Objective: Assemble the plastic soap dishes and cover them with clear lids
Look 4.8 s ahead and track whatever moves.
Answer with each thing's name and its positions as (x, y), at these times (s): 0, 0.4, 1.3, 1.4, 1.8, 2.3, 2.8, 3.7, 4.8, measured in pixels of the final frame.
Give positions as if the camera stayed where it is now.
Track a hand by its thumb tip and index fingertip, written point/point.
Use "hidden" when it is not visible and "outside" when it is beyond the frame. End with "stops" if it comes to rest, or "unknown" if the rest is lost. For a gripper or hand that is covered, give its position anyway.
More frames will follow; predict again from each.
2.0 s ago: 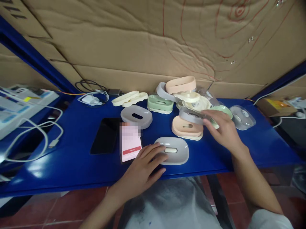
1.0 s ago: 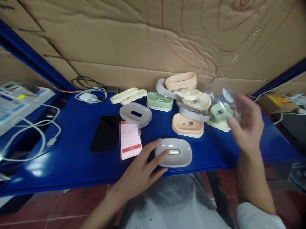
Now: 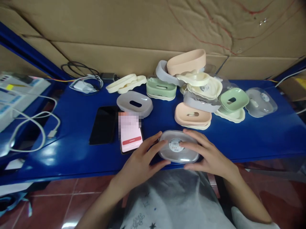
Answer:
gray soap dish with cream base: (178, 148) (189, 155) (261, 126) stops
clear lid with sticker: (178, 146) (189, 152) (263, 123) stops
gray slotted soap dish: (135, 104) (135, 104) (135, 104) (136, 103) (138, 103) (163, 127) (165, 134) (166, 133) (173, 150)
clear lid with sticker: (205, 87) (205, 87) (205, 87) (205, 87) (205, 87) (205, 87) (205, 87) hidden (174, 147)
left hand: (167, 161)/(166, 141) (169, 163)/(171, 143) (145, 124)/(150, 115) (143, 118)/(148, 108) (144, 112)/(149, 108) (170, 143)/(179, 141) (160, 143)/(170, 134) (161, 145)/(167, 138) (170, 164)/(173, 141)
right hand: (184, 166)/(178, 145) (195, 169)/(193, 150) (249, 134)/(279, 118) (248, 133)/(281, 117) (209, 134)/(208, 120) (202, 128)/(199, 121) (203, 131)/(199, 124) unknown

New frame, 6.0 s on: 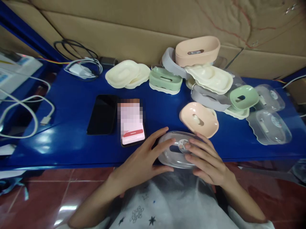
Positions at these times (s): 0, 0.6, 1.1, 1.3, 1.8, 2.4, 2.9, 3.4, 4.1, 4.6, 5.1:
gray slotted soap dish: (178, 151) (172, 161) (182, 164) (182, 164) (186, 144) (188, 150) (188, 148) (185, 157) (183, 145) (183, 144) (184, 147)
clear lid with sticker: (179, 148) (174, 127) (173, 118) (173, 118) (173, 118) (173, 118) (173, 118) (180, 122) (204, 124) (207, 131) (184, 143)
cream scalloped tray: hidden hidden (199, 121) (202, 115) (216, 128) (186, 149) (184, 146) (182, 154) (179, 144) (179, 142) hidden
peach slotted soap dish: (199, 120) (199, 120) (194, 108) (187, 105) stops
left hand: (173, 169)/(175, 140) (162, 179)/(164, 167) (170, 182)/(171, 168) (171, 182)/(171, 168) (171, 158)/(173, 148) (180, 168)/(181, 157) (179, 166)/(182, 157) (176, 169)/(178, 166) (176, 158)/(176, 157) (174, 157)/(174, 149) (178, 162)/(176, 141)
right hand: (191, 173)/(184, 157) (191, 139)/(183, 127) (209, 135)/(206, 124) (203, 131)/(200, 121) (227, 146)/(222, 138) (198, 163)/(199, 156) (202, 143)/(198, 128) (194, 140)/(186, 127) (208, 138)/(212, 121) (214, 143)/(215, 128) (191, 160)/(189, 148)

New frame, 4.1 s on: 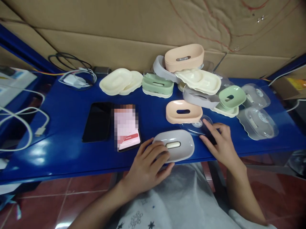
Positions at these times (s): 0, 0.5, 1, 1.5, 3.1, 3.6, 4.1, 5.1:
gray slotted soap dish: (174, 146) (173, 144) (175, 147) (177, 148) (284, 128) stops
clear lid with sticker: (197, 125) (199, 131) (176, 144) (177, 144) (287, 125) stops
peach slotted soap dish: (184, 112) (184, 112) (184, 112) (184, 112) (184, 112) (180, 112) (174, 127) (182, 132)
cream scalloped tray: (226, 111) (226, 111) (226, 111) (226, 111) (226, 111) (221, 112) (201, 127) (182, 133)
green slotted soap dish: (232, 97) (232, 97) (232, 97) (232, 97) (232, 97) (236, 100) (231, 108) (231, 108)
left hand: (170, 159)/(171, 158) (169, 158)/(168, 150) (173, 163)/(169, 143) (174, 165)/(171, 144) (172, 162)/(175, 154) (175, 137)/(182, 123) (169, 142)/(175, 136) (175, 147)/(181, 144)
right hand: (202, 137)/(203, 121) (207, 142)/(206, 128) (186, 160)/(181, 148) (187, 160)/(184, 150) (285, 139)/outside (215, 120)/(216, 110) (203, 145)/(196, 137) (196, 145)/(190, 133)

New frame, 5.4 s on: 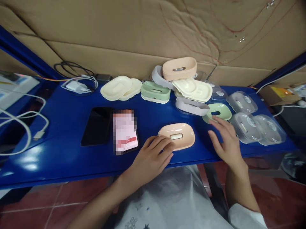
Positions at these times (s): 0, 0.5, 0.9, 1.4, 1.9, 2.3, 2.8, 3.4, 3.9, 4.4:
clear lid with sticker: hidden hidden (188, 107) (187, 116) (181, 117) (179, 117) (174, 136) (179, 138) (179, 137) (177, 136)
left hand: (172, 152)/(176, 147) (171, 153)/(175, 148) (171, 153)/(174, 149) (169, 152)/(171, 149) (169, 151)/(170, 150) (168, 150)/(171, 147) (170, 151)/(170, 134) (172, 154)/(173, 135) stops
right hand: (209, 134)/(207, 121) (212, 118)/(209, 119) (195, 117)/(191, 112) (199, 106)/(192, 102) (189, 128)/(182, 116) (190, 125)/(183, 112) (187, 151)/(182, 139) (192, 152)/(190, 139) (190, 151)/(189, 137) (187, 153)/(185, 138)

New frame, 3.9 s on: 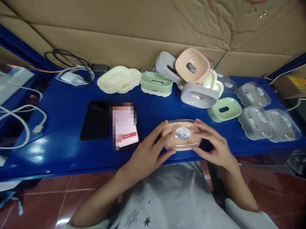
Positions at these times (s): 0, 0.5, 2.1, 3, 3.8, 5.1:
peach slotted soap dish: (181, 135) (179, 135) hidden (289, 110) stops
clear lid with sticker: (182, 133) (179, 132) hidden (293, 106) stops
gray slotted soap dish: (199, 95) (199, 95) (199, 95) (174, 126) (170, 123) (177, 132)
cream scalloped tray: (204, 82) (204, 82) (204, 82) (199, 93) (200, 110) (177, 132)
left hand: (174, 151)/(175, 131) (172, 149)/(174, 131) (173, 153)/(177, 143) (171, 147)/(177, 137) (161, 143)/(167, 136) (171, 148)/(175, 144)

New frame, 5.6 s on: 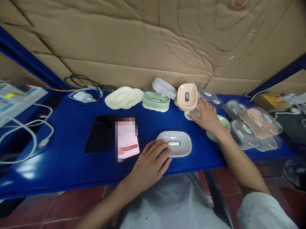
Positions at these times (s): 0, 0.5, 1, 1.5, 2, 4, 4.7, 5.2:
gray slotted soap dish: (174, 144) (174, 144) (174, 144) (174, 144) (176, 144) (60, 142) (65, 138) (65, 137)
cream scalloped tray: (174, 144) (174, 144) (174, 144) (174, 144) (175, 144) (62, 141) (68, 137) (69, 136)
clear lid with sticker: (195, 102) (193, 101) (192, 98) (189, 91) (177, 140) (54, 140) (60, 134) (60, 134)
green slotted soap dish: (220, 128) (220, 128) (220, 128) (220, 128) (220, 128) (217, 130) (209, 113) (192, 111)
peach slotted soap dish: (187, 97) (184, 95) (162, 120) stops
left hand: (170, 157)/(173, 153) (170, 158)/(173, 154) (169, 158)/(173, 154) (170, 158)/(173, 154) (168, 154)/(168, 138) (72, 152)/(33, 150) (80, 151)/(44, 142) unknown
right hand: (188, 114)/(196, 99) (188, 110)/(194, 94) (190, 102)/(194, 98) (187, 91)/(191, 89) (177, 131)/(169, 126) (220, 142)/(219, 134) (217, 124)/(215, 117) (197, 122)/(193, 113)

